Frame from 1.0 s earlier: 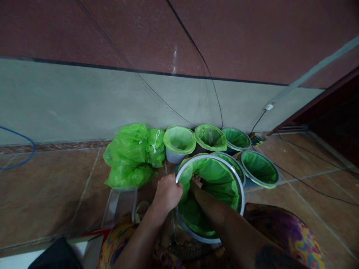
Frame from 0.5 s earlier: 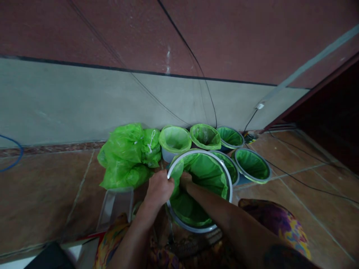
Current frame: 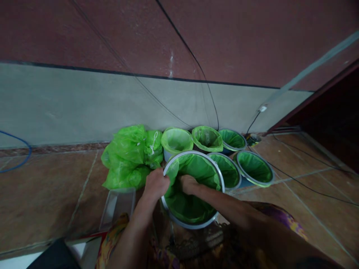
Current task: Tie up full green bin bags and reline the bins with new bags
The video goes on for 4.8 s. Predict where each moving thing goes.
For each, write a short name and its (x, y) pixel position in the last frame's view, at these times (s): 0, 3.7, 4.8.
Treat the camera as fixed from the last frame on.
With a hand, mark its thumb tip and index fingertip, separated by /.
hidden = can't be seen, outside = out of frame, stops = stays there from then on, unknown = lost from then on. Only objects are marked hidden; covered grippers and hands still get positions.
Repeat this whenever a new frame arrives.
small bin lined with a green bag: (192, 191) (184, 191) (184, 194)
grey plastic bin rim ring: (192, 189) (223, 167) (223, 166)
left hand: (165, 176)/(165, 176) (165, 185)/(161, 184) (165, 181)/(163, 176)
right hand: (176, 182)/(178, 183) (230, 168)/(235, 165) (182, 172)/(180, 168)

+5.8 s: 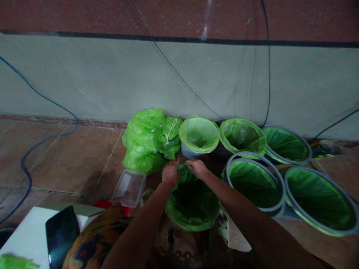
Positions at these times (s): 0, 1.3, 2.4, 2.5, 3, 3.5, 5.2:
left hand: (177, 172)/(178, 164) (177, 164)/(177, 163) (175, 157)/(176, 159) (181, 161)/(181, 160) (179, 169)/(180, 164) (179, 169)/(180, 160) (163, 184)/(159, 177)
right hand: (188, 166)/(186, 166) (196, 166)/(193, 164) (204, 179)/(208, 171) (198, 169)/(201, 160) (194, 168)/(192, 167) (199, 176)/(203, 167) (238, 192)/(235, 187)

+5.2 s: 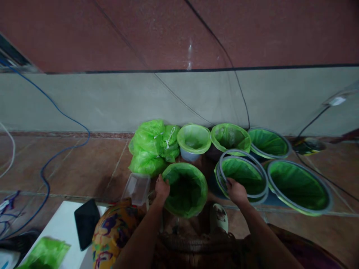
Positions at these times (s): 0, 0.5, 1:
grey plastic bin rim ring: (243, 174) (191, 197) (185, 190)
left hand: (166, 181)/(162, 176) (166, 163)/(170, 166) (166, 166)/(169, 166)
right hand: (228, 184)/(226, 180) (195, 234)/(184, 228) (211, 191)/(212, 189)

